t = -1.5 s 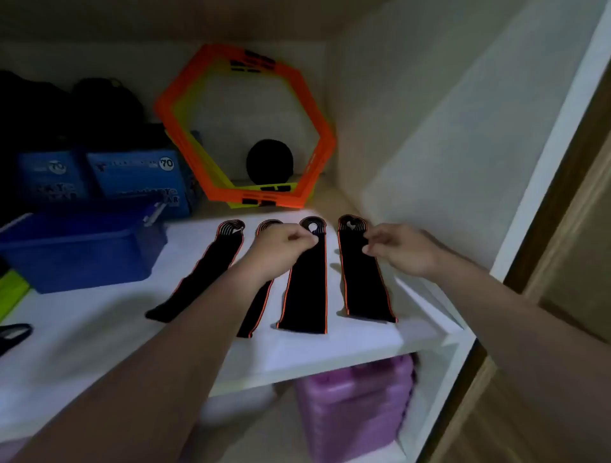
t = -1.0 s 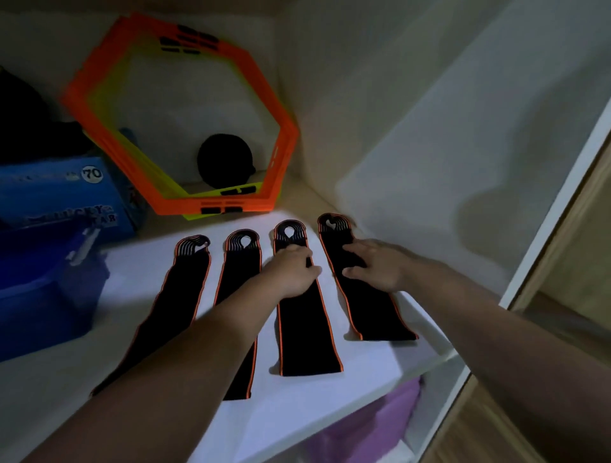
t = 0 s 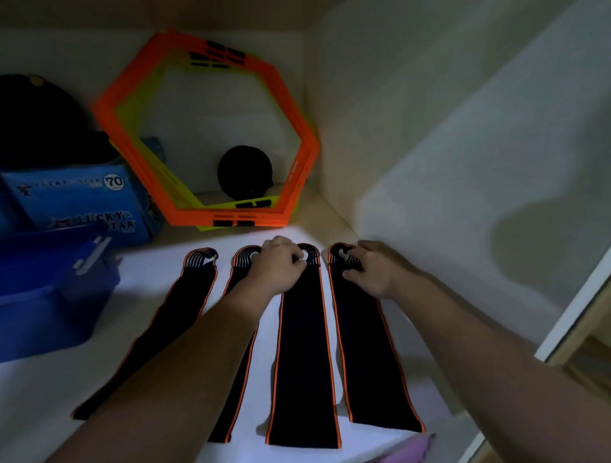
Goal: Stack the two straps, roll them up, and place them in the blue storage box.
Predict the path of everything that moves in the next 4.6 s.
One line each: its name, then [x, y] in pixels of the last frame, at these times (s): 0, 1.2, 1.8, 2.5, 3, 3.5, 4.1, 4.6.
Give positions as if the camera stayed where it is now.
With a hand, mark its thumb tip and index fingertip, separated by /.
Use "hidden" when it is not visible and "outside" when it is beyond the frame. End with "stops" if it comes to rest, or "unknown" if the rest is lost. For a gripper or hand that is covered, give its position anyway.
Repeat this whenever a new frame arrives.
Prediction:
black strap with orange edges: [368, 339] [360, 289] [336, 264] [343, 251] [337, 230] [332, 248] [320, 308] [322, 305]
black strap with orange edges: [304, 344] [310, 258] [298, 304] [294, 293] [334, 209] [331, 242] [321, 303] [319, 302]
left hand: [303, 262]/[303, 258] [314, 176]/[328, 165] [338, 152]/[346, 116] [324, 157]/[347, 167] [352, 173]/[386, 166] [331, 272]/[362, 266] [308, 330]/[302, 325] [319, 313]/[314, 280]
right hand: [344, 272]/[349, 255] [348, 169]/[358, 173] [347, 163]/[342, 144] [338, 122]/[346, 125] [358, 90]/[365, 95] [340, 123]/[344, 128] [323, 230]/[332, 232] [320, 305]/[319, 288]

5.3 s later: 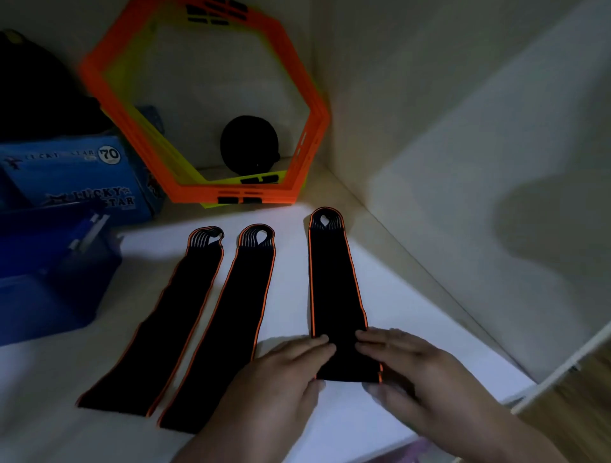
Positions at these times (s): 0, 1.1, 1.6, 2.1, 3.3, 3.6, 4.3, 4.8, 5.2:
black strap with orange edges: [337, 294] [336, 295] [336, 295] [341, 302] [341, 305] [339, 304] [337, 304] [343, 318] [344, 315]
black strap with orange edges: [337, 294] [336, 295] [336, 295] [341, 302] [341, 305] [339, 304] [337, 304] [343, 318] [344, 315]
left hand: [323, 382]/[342, 342] [333, 339]/[311, 362] [324, 373]/[333, 344] [324, 345]/[323, 364] [334, 348]/[335, 336] [328, 326]/[312, 355] [330, 358]/[333, 311] [332, 331]/[327, 352] [326, 318]/[327, 310]
right hand: [369, 388]/[353, 348] [369, 340]/[392, 342] [379, 371]/[358, 337] [375, 342]/[397, 358] [382, 348]/[369, 340] [374, 320]/[386, 344] [387, 348]/[362, 322] [382, 329]/[402, 350] [372, 314]/[372, 304]

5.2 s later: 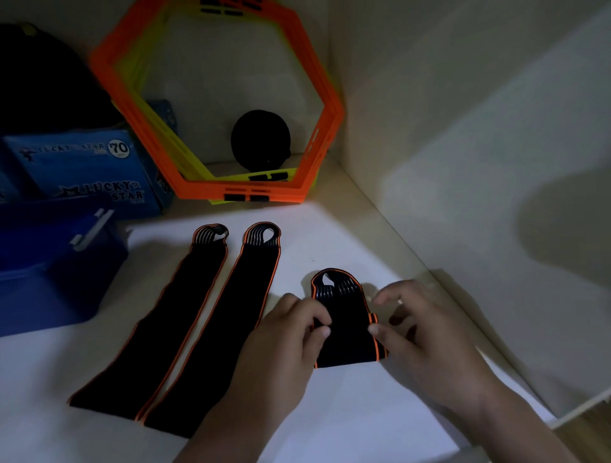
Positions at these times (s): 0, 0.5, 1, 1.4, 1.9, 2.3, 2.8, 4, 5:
black strap with orange edges: [345, 327] [351, 332] [350, 319] [353, 293] [353, 306] [355, 302] [382, 322] [225, 395] outside
black strap with orange edges: [345, 327] [351, 332] [350, 319] [353, 293] [353, 306] [355, 302] [382, 322] [225, 395] outside
left hand: [325, 329]/[327, 320] [335, 357]/[337, 333] [336, 315]/[332, 304] [345, 309]/[345, 279] [341, 307]/[375, 276] [339, 306]/[343, 276] [375, 332]/[368, 284] [223, 365]/[230, 333] outside
right hand: [375, 327]/[375, 316] [374, 363]/[363, 330] [371, 307]/[365, 299] [357, 303]/[354, 261] [409, 334]/[381, 324] [399, 306]/[385, 295] [404, 304]/[384, 311] [274, 419]/[233, 312] outside

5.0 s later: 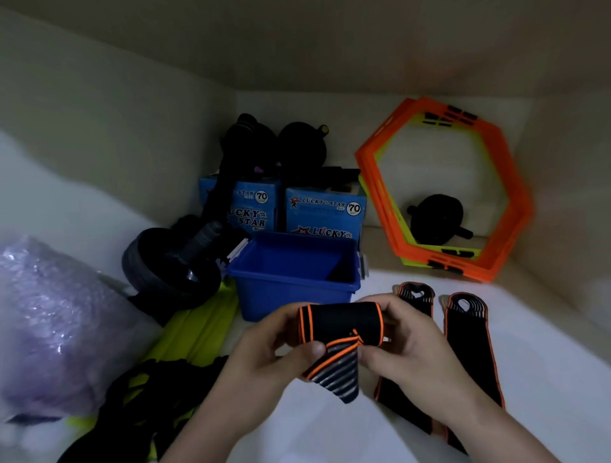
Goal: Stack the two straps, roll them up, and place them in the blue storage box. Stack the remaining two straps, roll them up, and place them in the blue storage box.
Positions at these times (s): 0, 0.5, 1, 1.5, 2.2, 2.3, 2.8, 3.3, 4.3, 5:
black strap with orange edges: [341, 334] [318, 281] [299, 270] [285, 332] [291, 334] [291, 334] [291, 334] hidden hidden hidden
black strap with orange edges: [341, 334] [318, 281] [299, 270] [285, 332] [291, 334] [291, 334] [291, 334] hidden hidden hidden
black strap with orange edges: [471, 353] [471, 353] [471, 353] [471, 353] [471, 353] [471, 353] [471, 353] [471, 353] [567, 386] outside
black strap with orange edges: [406, 382] [406, 382] [406, 382] [406, 382] [406, 382] [406, 382] [406, 382] [406, 382] [465, 362] [516, 403]
blue plastic storage box: [296, 275] [288, 281] [309, 282] [320, 294] [321, 293] [317, 289] [317, 276] [314, 279] [304, 279] [304, 279]
left hand: [324, 347]/[326, 318] [239, 258]/[233, 275] [250, 321]/[249, 325] [267, 360]/[260, 362] [268, 351]/[262, 351] [267, 347]/[260, 347] [252, 269]/[258, 282] [259, 258]/[260, 273] [486, 406]/[476, 368] outside/[544, 427]
right hand: [356, 356]/[353, 316] [336, 298]/[334, 261] [315, 279]/[308, 259] [305, 326]/[309, 326] [402, 316]/[419, 338] [403, 329]/[410, 349] [367, 285]/[374, 312] [365, 264]/[370, 299] [546, 421]/[516, 374] outside/[560, 420]

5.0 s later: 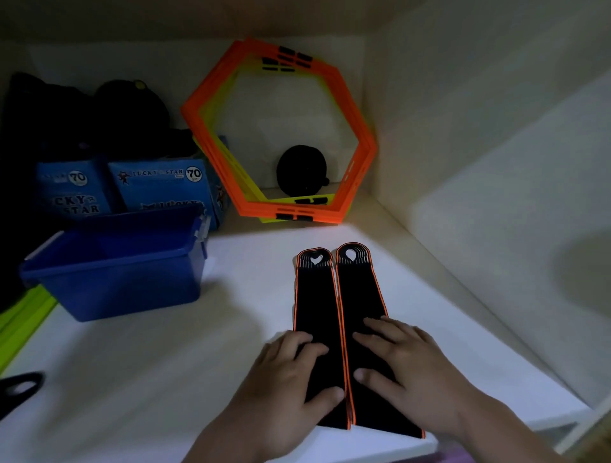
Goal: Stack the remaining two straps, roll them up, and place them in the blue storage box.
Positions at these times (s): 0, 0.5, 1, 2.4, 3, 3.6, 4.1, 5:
black strap with orange edges: [368, 325] [374, 340] [364, 305] [353, 251] [349, 246] [367, 229] [363, 248] [350, 287]
black strap with orange edges: [319, 329] [319, 335] [319, 295] [321, 291] [319, 289] [366, 222] [363, 245] [350, 286]
left hand: [340, 391]/[331, 344] [313, 261]/[318, 255] [310, 214]/[318, 209] [352, 147]/[352, 146] [343, 143]/[345, 152] [366, 156]/[403, 161] [359, 282]/[400, 273] [350, 336]/[358, 303]
right hand: [359, 374]/[349, 334] [352, 258]/[350, 256] [365, 226]/[357, 219] [367, 140]/[383, 134] [362, 150]/[363, 146] [372, 109]/[378, 110] [385, 123]/[389, 128] [362, 268]/[364, 256]

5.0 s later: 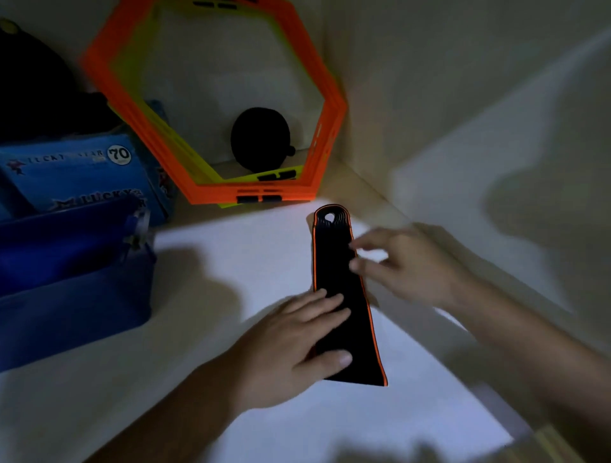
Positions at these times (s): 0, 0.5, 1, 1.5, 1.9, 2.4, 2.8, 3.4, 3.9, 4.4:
black strap with orange edges: [342, 291] [341, 295] [342, 294] [341, 293] [339, 292] [340, 290] [334, 286] [335, 292] [342, 292] [344, 305]
black strap with orange edges: [342, 291] [341, 295] [342, 294] [341, 293] [339, 292] [340, 290] [334, 286] [335, 292] [342, 292] [344, 305]
left hand: [348, 353]/[350, 303] [330, 395]/[354, 321] [324, 358]/[322, 351] [331, 336]/[303, 353] [339, 351]/[339, 339] [330, 341]/[342, 322] [327, 332]/[333, 329] [329, 322]/[316, 309] [338, 346]/[342, 321] [324, 322]/[326, 325]
right hand: [351, 262]/[350, 244] [367, 400]/[351, 326] [370, 369]/[361, 360] [365, 340]/[375, 332] [368, 343]/[359, 345] [379, 352]/[357, 322] [375, 323]/[363, 336] [368, 316]/[365, 295] [379, 359]/[361, 309] [372, 319]/[391, 342]

